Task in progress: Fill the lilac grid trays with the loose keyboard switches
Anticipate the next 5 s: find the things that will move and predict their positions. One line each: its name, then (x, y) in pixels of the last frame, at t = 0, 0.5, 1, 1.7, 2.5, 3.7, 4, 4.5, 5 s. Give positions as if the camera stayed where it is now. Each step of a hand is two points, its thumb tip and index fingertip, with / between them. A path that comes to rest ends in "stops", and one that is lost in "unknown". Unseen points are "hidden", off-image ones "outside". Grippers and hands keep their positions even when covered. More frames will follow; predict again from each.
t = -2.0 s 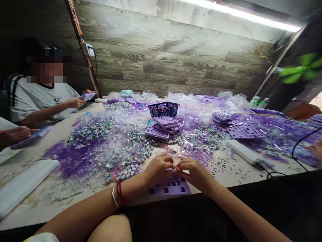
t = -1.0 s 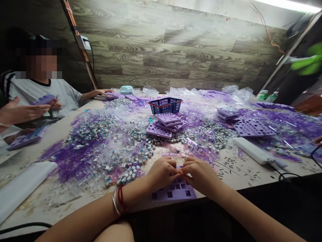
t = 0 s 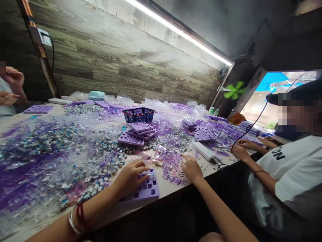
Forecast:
left hand: (147, 174)/(150, 172) (147, 176)/(154, 173) (146, 177)/(150, 167) (142, 171)/(149, 165) (141, 170)/(149, 165) (128, 162)/(136, 161) (132, 162)/(134, 165) (122, 161)/(131, 151) (122, 155)/(128, 154)
right hand: (184, 161)/(182, 154) (184, 157)/(178, 154) (186, 160)/(183, 158) (181, 159)/(181, 157) (178, 159)/(177, 157) (149, 174)/(146, 173) (149, 172)/(145, 172) stops

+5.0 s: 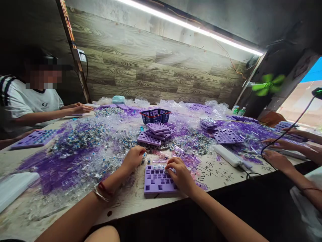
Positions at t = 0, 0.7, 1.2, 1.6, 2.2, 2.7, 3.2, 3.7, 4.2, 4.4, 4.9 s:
left hand: (141, 152)/(147, 152) (135, 157)/(142, 156) (138, 155)/(143, 154) (154, 163)/(157, 161) (164, 169)/(168, 166) (164, 170)/(168, 166) (164, 168)/(168, 163) (165, 164)/(166, 164) (165, 161)/(168, 162) (164, 162)/(169, 162) (166, 161)/(172, 161)

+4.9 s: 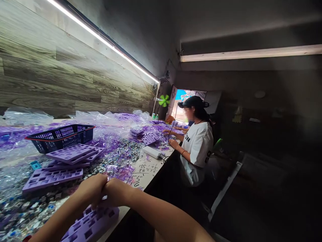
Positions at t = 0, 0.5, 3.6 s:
right hand: (99, 204)/(97, 203) (93, 207)/(93, 202) (91, 208)/(94, 200)

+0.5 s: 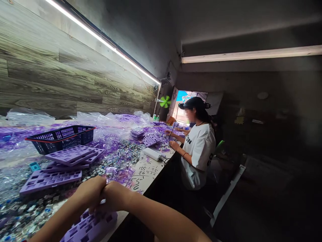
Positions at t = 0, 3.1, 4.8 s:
left hand: (92, 205)/(100, 198) (93, 197)/(99, 198) unknown

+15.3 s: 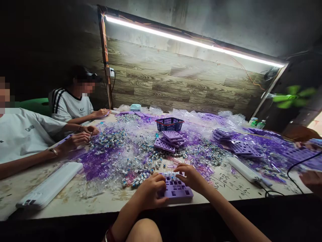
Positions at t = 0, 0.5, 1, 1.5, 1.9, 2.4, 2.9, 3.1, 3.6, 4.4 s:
lilac grid tray: (174, 187) (172, 186) (177, 188) (177, 188) (177, 191) (176, 195) (177, 183) (174, 181) stops
left hand: (165, 198)/(165, 192) (169, 190)/(168, 184) (175, 179)/(175, 172) (183, 179)/(178, 175) (182, 183)/(175, 177) (182, 186)/(176, 181) (150, 150)/(151, 150) (150, 155)/(152, 154) (150, 156)/(153, 155) (156, 224)/(166, 229)
right hand: (176, 176)/(172, 175) (176, 177)/(175, 179) (177, 174)/(179, 165) (178, 174)/(177, 170) (177, 177)/(176, 171) (178, 181)/(176, 175) (179, 171)/(182, 169) (178, 169)/(179, 167) (149, 213)/(142, 224) (182, 168)/(177, 161)

